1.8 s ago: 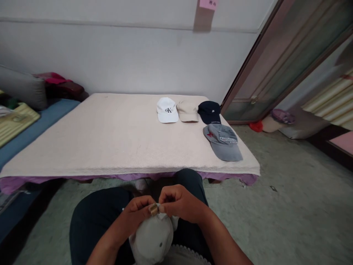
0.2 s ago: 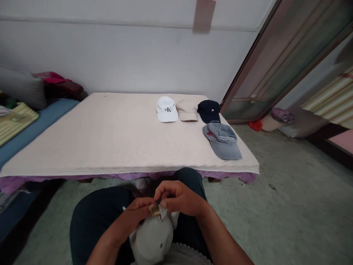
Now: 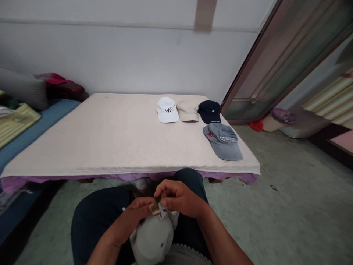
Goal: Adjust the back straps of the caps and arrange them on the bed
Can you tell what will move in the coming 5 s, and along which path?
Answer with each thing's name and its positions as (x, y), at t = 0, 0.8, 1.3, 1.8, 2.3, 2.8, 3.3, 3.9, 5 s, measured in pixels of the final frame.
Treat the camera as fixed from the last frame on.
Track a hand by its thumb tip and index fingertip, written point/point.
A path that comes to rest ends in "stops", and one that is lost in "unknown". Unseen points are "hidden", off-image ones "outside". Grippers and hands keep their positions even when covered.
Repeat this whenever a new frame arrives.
pale blue baseball cap with navy pony logo: (153, 237) (152, 234) (151, 233) (134, 232) (133, 228) (175, 223) (188, 205) (172, 218) (165, 220)
left hand: (159, 205)/(161, 212) (154, 205)/(154, 208) (153, 203)/(152, 207) (137, 203)/(134, 209) (135, 197)/(134, 200) (173, 197)/(170, 201) (185, 186)/(183, 185) (173, 191)/(171, 193) (170, 194)/(166, 202)
right hand: (161, 204)/(156, 197) (166, 199)/(169, 203) (163, 197)/(162, 202) (143, 196)/(147, 200) (143, 187)/(144, 187) (180, 195)/(179, 189) (193, 182)/(189, 180) (182, 190)/(179, 185) (167, 194)/(167, 190)

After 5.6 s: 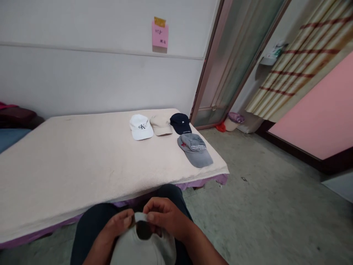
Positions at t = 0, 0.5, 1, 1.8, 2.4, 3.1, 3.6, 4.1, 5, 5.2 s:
pale blue baseball cap with navy pony logo: (143, 246) (140, 226) (144, 204) (162, 157) (162, 157) (163, 152) (164, 154) stops
left hand: (135, 216)/(132, 223) (116, 204)/(122, 202) (125, 201)/(126, 197) (147, 155)/(148, 155) (154, 162)/(154, 163) (156, 160)/(155, 160) (159, 164)/(155, 168) (152, 153)/(149, 152) stops
right hand: (147, 217)/(144, 217) (165, 192)/(160, 192) (162, 194)/(157, 190) (175, 150)/(174, 146) (175, 167)/(177, 164) (177, 157)/(175, 153) (177, 159)/(175, 160) (174, 147)/(173, 148) (173, 141)/(171, 140) (177, 146)/(175, 145)

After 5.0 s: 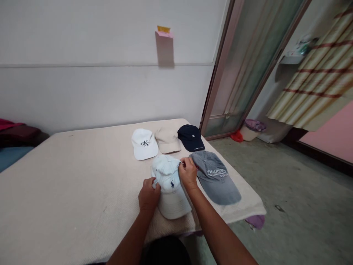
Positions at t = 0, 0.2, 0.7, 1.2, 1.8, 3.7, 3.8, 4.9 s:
pale blue baseball cap with navy pony logo: (171, 185) (171, 185) (166, 188) (166, 188) (166, 188) (166, 188) (166, 188) (128, 207)
left hand: (156, 184)/(156, 179) (156, 184)/(156, 179) (149, 198)/(152, 194) (129, 241)/(133, 233) (101, 264)/(101, 238) (118, 230)/(114, 247) (121, 227)/(120, 239) (117, 213)/(123, 195)
right hand: (182, 164)/(180, 164) (188, 171)/(185, 170) (190, 192)/(189, 191) (190, 203)/(189, 203) (144, 234)/(154, 208) (179, 201)/(176, 196) (183, 199)/(182, 193) (150, 173)/(145, 180)

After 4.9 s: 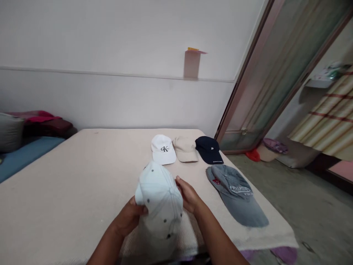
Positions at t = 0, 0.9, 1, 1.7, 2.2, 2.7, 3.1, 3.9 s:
pale blue baseball cap with navy pony logo: (159, 208) (155, 218) (155, 218) (160, 227) (160, 229) (160, 228) (155, 229) (133, 219)
left hand: (149, 211)/(153, 195) (135, 198)/(142, 182) (139, 196)/(145, 181) (153, 189)/(154, 194) (155, 191)/(155, 196) (155, 192)/(159, 189) (149, 193)/(153, 191) (123, 182)/(135, 180)
right hand: (177, 178)/(171, 184) (167, 189)/(166, 190) (168, 183)/(166, 183) (156, 191)/(153, 189) (158, 189)/(159, 193) (164, 178)/(164, 184) (157, 186)/(159, 192) (150, 196)/(145, 194)

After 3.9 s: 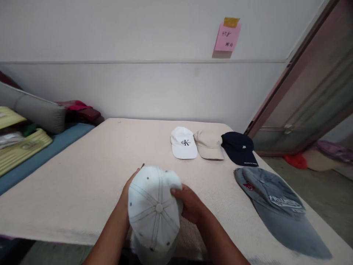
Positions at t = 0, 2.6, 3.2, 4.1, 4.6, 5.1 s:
pale blue baseball cap with navy pony logo: (155, 211) (89, 175) stops
gray baseball cap with 'Always' lettering: (279, 206) (279, 206) (254, 221) (187, 215) (187, 242) (190, 242)
right hand: (172, 191)/(167, 188) (235, 181)/(234, 176) (235, 204)/(236, 204) (168, 223)/(165, 223) (185, 194)/(181, 191) (188, 192)/(181, 190)

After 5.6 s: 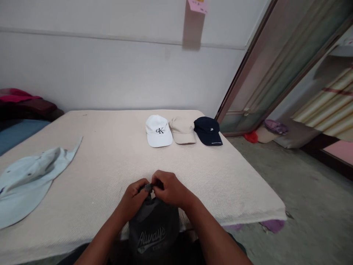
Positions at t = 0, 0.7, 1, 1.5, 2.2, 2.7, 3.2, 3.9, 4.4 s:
gray baseball cap with 'Always' lettering: (154, 227) (153, 228) (154, 228) (152, 225) (153, 226) (152, 224) (154, 223) (147, 219) (137, 217)
left hand: (150, 188)/(150, 193) (149, 185)/(150, 192) (151, 186)/(151, 192) (146, 182)/(147, 188) (146, 182)/(145, 188) (146, 182)/(147, 187) (149, 182)/(150, 188) (132, 176)/(133, 179) (122, 167)/(124, 171)
right hand: (159, 188)/(155, 186) (156, 187)/(152, 184) (157, 187)/(156, 185) (152, 182)/(150, 179) (154, 181)/(154, 184) (154, 180)/(149, 177) (159, 170)/(156, 175) (162, 169)/(165, 172) (146, 202)/(142, 196)

